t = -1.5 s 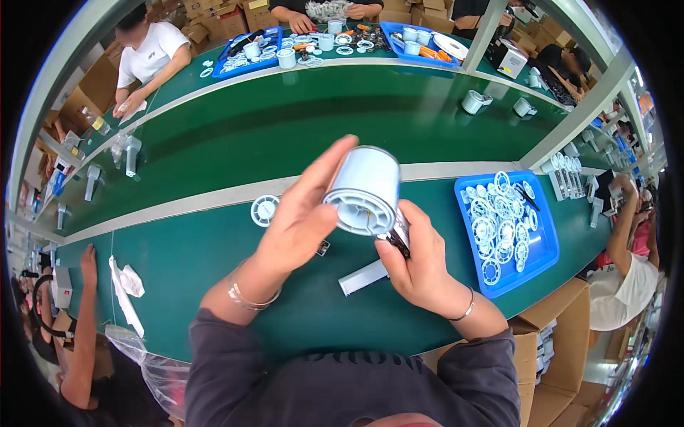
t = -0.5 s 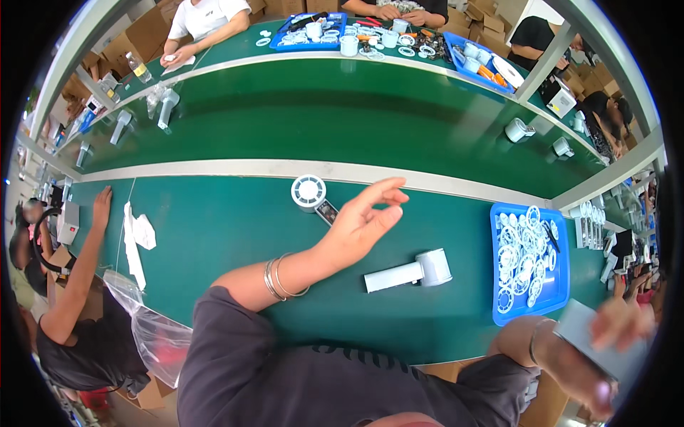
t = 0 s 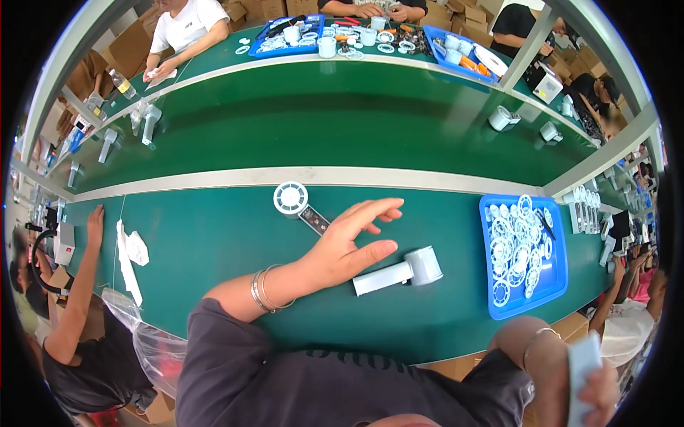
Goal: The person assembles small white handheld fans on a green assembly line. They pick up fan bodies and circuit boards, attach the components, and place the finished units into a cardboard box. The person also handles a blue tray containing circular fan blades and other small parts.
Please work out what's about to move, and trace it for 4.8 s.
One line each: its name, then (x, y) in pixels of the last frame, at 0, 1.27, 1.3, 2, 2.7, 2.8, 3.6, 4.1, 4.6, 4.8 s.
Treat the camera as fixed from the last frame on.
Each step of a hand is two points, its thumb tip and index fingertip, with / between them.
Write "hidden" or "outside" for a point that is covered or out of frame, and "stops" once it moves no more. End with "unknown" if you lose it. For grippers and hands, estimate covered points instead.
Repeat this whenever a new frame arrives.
white handheld fan: (586, 384) (518, 270) (504, 264) (472, 242) (604, 385) (589, 409) (582, 268) (578, 265) (580, 269) (580, 271)
left hand: (389, 244)/(398, 201) (429, 271)/(439, 208) (442, 272)/(450, 202) (411, 233)/(417, 174) (402, 213)/(418, 192) (402, 214)/(417, 194) (368, 187)/(382, 173) (308, 185)/(315, 170) (290, 197)/(288, 176) (293, 206)/(288, 183)
right hand: outside/(595, 413) (534, 281)/(538, 239) (512, 281)/(515, 235) (464, 277)/(462, 251) outside/(597, 392) (594, 398)/(603, 355) (578, 267)/(572, 272) (574, 267)/(572, 276) (588, 244)/(591, 240) (478, 279)/(486, 258)

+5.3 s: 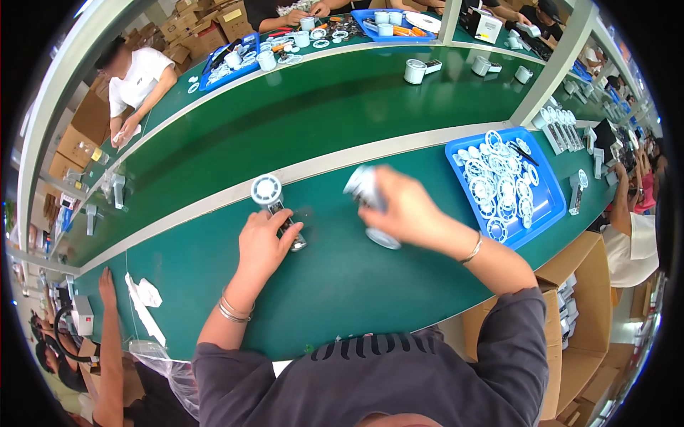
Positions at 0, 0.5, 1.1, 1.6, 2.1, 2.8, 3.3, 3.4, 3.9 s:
white handheld fan: (274, 205) (272, 201) (294, 192) (278, 177) (278, 186) (286, 185) stops
white handheld fan: (369, 201) (408, 203) (415, 213) (339, 155) (352, 163) (360, 166) stops
left hand: (298, 227)/(288, 212) (285, 223)/(274, 216) (290, 208)/(296, 203) (278, 186)/(291, 186) (280, 194)/(289, 194) (288, 195)/(295, 195) stops
right hand: (370, 211)/(371, 185) (428, 190)/(434, 180) (437, 228)/(448, 208) (348, 177)/(349, 180) (361, 179)/(357, 171) stops

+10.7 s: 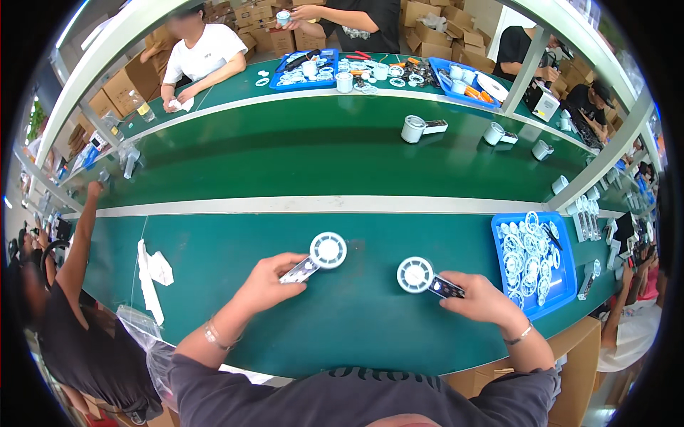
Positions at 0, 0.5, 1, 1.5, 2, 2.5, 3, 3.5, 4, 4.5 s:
white handheld fan: (316, 258) (303, 311) (270, 276) (196, 277) (297, 290) (149, 364) (209, 214) (317, 270) (293, 276) (200, 305)
white handheld fan: (427, 280) (428, 311) (498, 266) (567, 367) (443, 284) (562, 388) (585, 261) (437, 268) (425, 288) (605, 294)
left hand: (302, 286)/(306, 258) (281, 331)/(290, 304) (258, 316)/(254, 291) (256, 306)/(239, 277) (276, 311)/(276, 290) (213, 296)/(176, 278) (277, 237)/(255, 224) (306, 299)/(303, 265) (292, 310)/(285, 284) (263, 313)/(191, 291)
right hand: (445, 302)/(439, 277) (442, 332)/(443, 313) (481, 314)/(489, 293) (517, 339)/(524, 316) (452, 314)/(461, 298) (547, 301)/(558, 250) (525, 226)/(525, 210) (442, 298)/(449, 264) (438, 318)/(440, 290) (552, 403)/(582, 367)

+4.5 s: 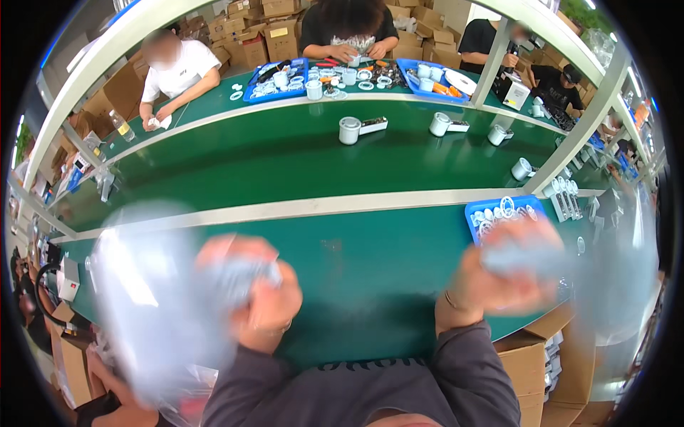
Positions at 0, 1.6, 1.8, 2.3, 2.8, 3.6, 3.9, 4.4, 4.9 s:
white handheld fan: (182, 297) (266, 218) (188, 266) (165, 265) (172, 358) (262, 255) (201, 201) (160, 284) (192, 158)
white handheld fan: (588, 265) (521, 219) (579, 223) (575, 234) (571, 344) (496, 153) (545, 147) (590, 307) (463, 156)
left hand: (240, 302)/(173, 284) (278, 281)/(268, 249) (247, 272)/(199, 256) (250, 286)/(208, 269) (221, 274)/(186, 260) (236, 232)/(228, 223) (240, 262)/(224, 210) (205, 329)/(180, 250) (209, 195)/(196, 165)
right hand: (547, 380)/(574, 341) (472, 297)/(486, 258) (493, 256)/(507, 225) (532, 275)/(523, 223) (544, 319)/(558, 255) (442, 202)/(467, 167) (477, 210)/(501, 173) (561, 355)/(592, 262) (436, 211)/(426, 177)

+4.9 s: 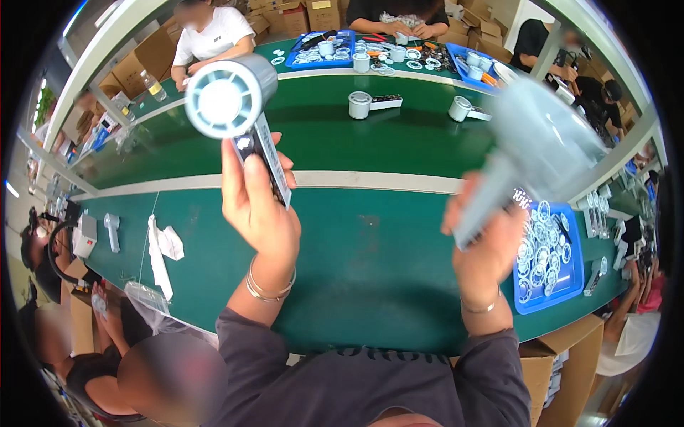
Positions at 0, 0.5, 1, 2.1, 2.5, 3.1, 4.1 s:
white handheld fan: (240, 117) (273, 119) (265, 114) stops
white handheld fan: (529, 155) (314, 121) (293, 117) stops
white handheld fan: (369, 105) (369, 105) (349, 108) (350, 180) (353, 178) (343, 194) (347, 202)
white handheld fan: (465, 110) (465, 110) (465, 110) (448, 107) (436, 116) (402, 196) (404, 200)
left hand: (255, 158)/(241, 126) (281, 128)/(281, 129) (278, 110)/(267, 110) (354, 186)/(361, 186) (349, 181)/(363, 185) (343, 205)/(352, 211) (351, 215)/(356, 209)
right hand: (490, 204)/(480, 169) (317, 139)/(326, 145) (363, 103)/(366, 91) (448, 116)/(450, 107) (436, 136)/(443, 121) (401, 206)/(394, 201) (408, 216)/(404, 205)

